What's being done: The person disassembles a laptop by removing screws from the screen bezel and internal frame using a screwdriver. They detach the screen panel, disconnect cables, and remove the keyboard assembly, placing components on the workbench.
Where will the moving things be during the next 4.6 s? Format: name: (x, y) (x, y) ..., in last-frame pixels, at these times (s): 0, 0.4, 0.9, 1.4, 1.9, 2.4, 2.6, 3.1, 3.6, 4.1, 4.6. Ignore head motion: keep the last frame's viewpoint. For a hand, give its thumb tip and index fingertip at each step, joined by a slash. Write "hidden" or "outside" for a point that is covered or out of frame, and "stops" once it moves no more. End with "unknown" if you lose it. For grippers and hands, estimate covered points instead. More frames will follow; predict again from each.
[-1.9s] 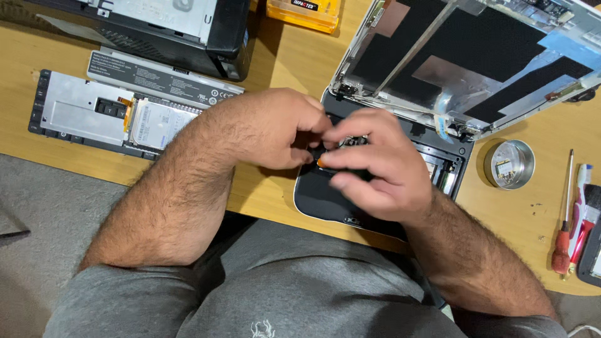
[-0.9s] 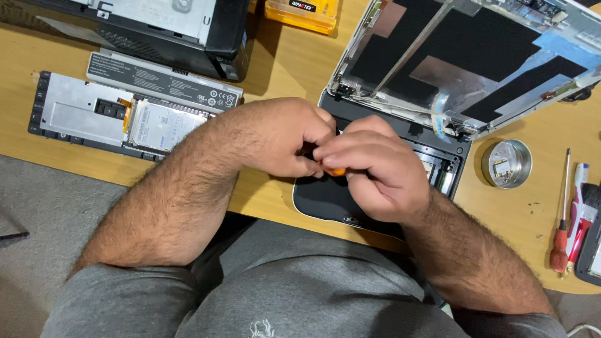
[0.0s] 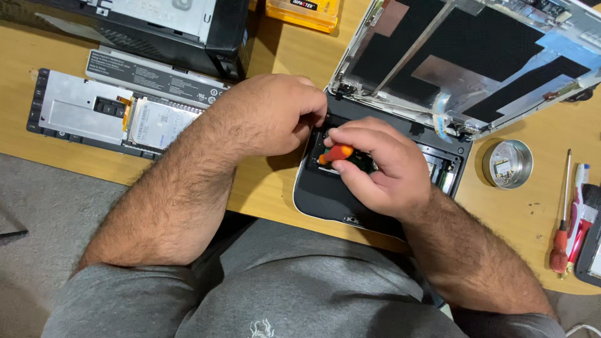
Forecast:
small red and orange screwdriver: (337, 153) (349, 152) (364, 150) hidden hidden hidden (449, 153) (401, 164) (400, 161) (409, 162) hidden
left hand: (304, 126)/(314, 126) (298, 137)/(316, 135) (318, 160)/(325, 149) (326, 156)/(329, 152) (348, 170)/(335, 170) (358, 145)/(353, 144) (348, 119)/(349, 120) (332, 136)/(335, 133) (342, 166)/(335, 150) (356, 163)/(350, 157) (365, 174)/(352, 179)
right hand: (336, 160)/(332, 134) (356, 154)/(350, 139) (377, 154)/(379, 140) (426, 168)/(439, 155) (347, 167)/(364, 175) (404, 147)/(391, 144) (427, 144)/(421, 137) (389, 167)/(395, 163) (391, 161)/(394, 154) (401, 165)/(410, 157) (376, 176)/(369, 168)

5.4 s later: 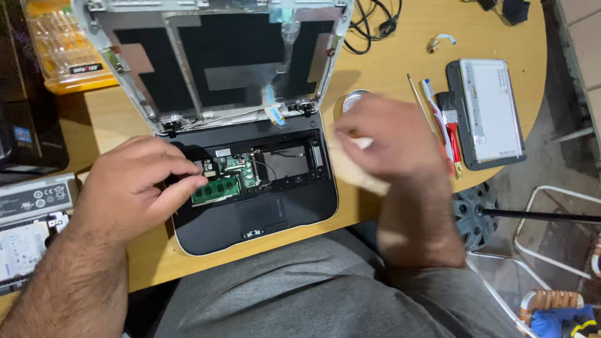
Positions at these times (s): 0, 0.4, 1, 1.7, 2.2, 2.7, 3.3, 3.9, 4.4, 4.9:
small red and orange screwdriver: hidden (395, 124) (317, 131) (175, 144) (166, 153) (158, 156) (161, 155) (164, 156) (166, 156) (161, 150)
left hand: (203, 179)/(202, 172) (191, 165)/(191, 161) (143, 151)/(153, 141) (157, 162)/(162, 152) (155, 161)/(159, 153) (157, 163)/(160, 154) (165, 164)/(162, 154) (169, 156)/(173, 149) (194, 163)/(164, 144) (184, 157)/(172, 140)
right hand: (339, 133)/(335, 134) (383, 126)/(378, 126) (314, 184)/(292, 157) (169, 152)/(161, 132) (165, 158)/(154, 144) (158, 161)/(147, 151) (158, 158)/(157, 141) (159, 142)/(144, 154) (160, 173)/(151, 156) (162, 156)/(147, 131)

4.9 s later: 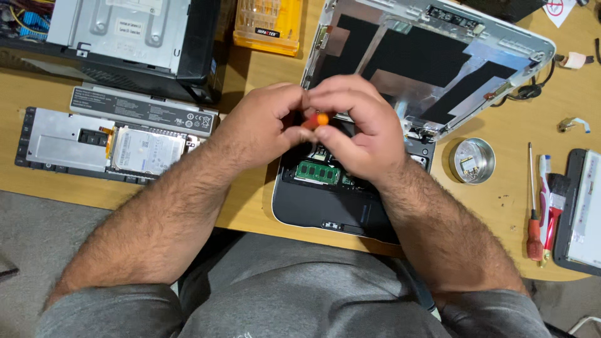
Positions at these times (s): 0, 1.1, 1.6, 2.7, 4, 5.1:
small red and orange screwdriver: (315, 121) (311, 122) (306, 122) (311, 114) (313, 114) (322, 110)
left hand: (309, 134)/(309, 116) (277, 113)/(287, 106) (296, 128)/(287, 111) (276, 114)/(279, 116) stops
right hand: (314, 126)/(311, 101) (305, 134)/(314, 110) (307, 122)/(315, 114) (321, 112)/(313, 98) (322, 113)/(312, 96) (325, 108)/(324, 88)

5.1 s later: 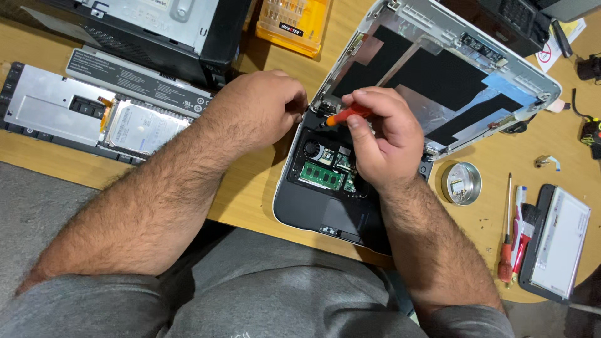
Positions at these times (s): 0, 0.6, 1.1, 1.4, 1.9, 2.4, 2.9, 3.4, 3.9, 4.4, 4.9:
small red and orange screwdriver: (347, 115) (336, 120) (334, 121) (333, 125) (332, 124) (331, 124) (334, 121) (333, 122) (333, 123) (334, 124) (342, 126)
right hand: (351, 114)/(353, 94) (340, 120)/(337, 104) (338, 121)/(334, 105) (340, 124)/(332, 111) (340, 125)/(330, 110) (338, 126)/(330, 113) (341, 123)/(340, 105) (331, 134)/(338, 104) (335, 124)/(340, 105) (336, 119)/(335, 102) (340, 127)/(340, 93)

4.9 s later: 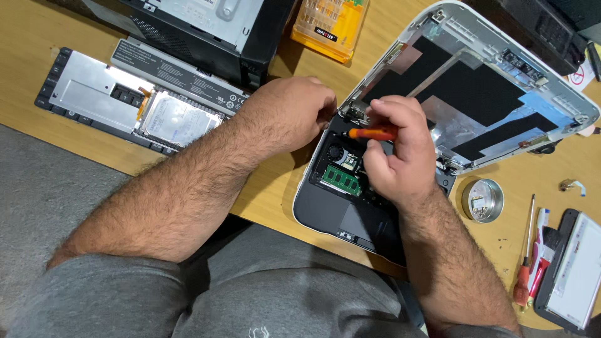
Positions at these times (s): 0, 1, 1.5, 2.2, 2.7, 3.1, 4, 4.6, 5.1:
right hand: (369, 134)/(374, 101) (369, 130)/(370, 114) (370, 130)/(368, 118) (370, 130)/(368, 124) (370, 129)/(367, 126) (375, 131)/(372, 131) (363, 133)/(375, 124) (373, 133)/(371, 116) (365, 129)/(367, 109)

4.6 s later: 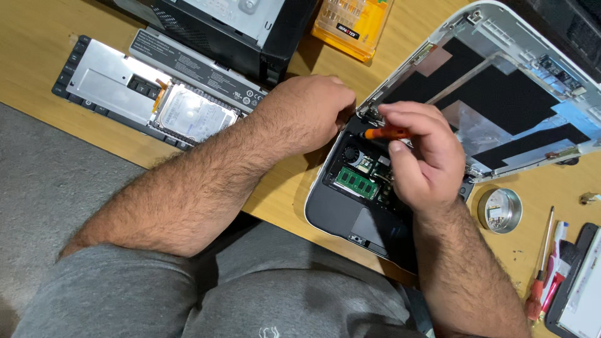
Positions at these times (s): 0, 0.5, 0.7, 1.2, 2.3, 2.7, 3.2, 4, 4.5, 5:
small red and orange screwdriver: (386, 133) (388, 133) (388, 135) (388, 136) (404, 137) (406, 138) (407, 137) hidden hidden hidden
left hand: (339, 123)/(341, 118) (337, 120)/(341, 118) (338, 120)/(340, 118) (340, 122)/(340, 119) (357, 140)/(356, 132) (359, 137)/(355, 134) (361, 140)/(356, 136) (367, 158)/(360, 158) (360, 194)/(350, 186) (364, 137)/(358, 136)
right hand: (392, 137)/(391, 119) (383, 132)/(387, 111) (390, 131)/(388, 113) (383, 139)/(391, 110) (415, 129)/(419, 120) (414, 128)/(418, 122) (414, 127)/(417, 123) (380, 171)/(361, 156) (370, 190)/(380, 194) (552, 204)/(547, 202)

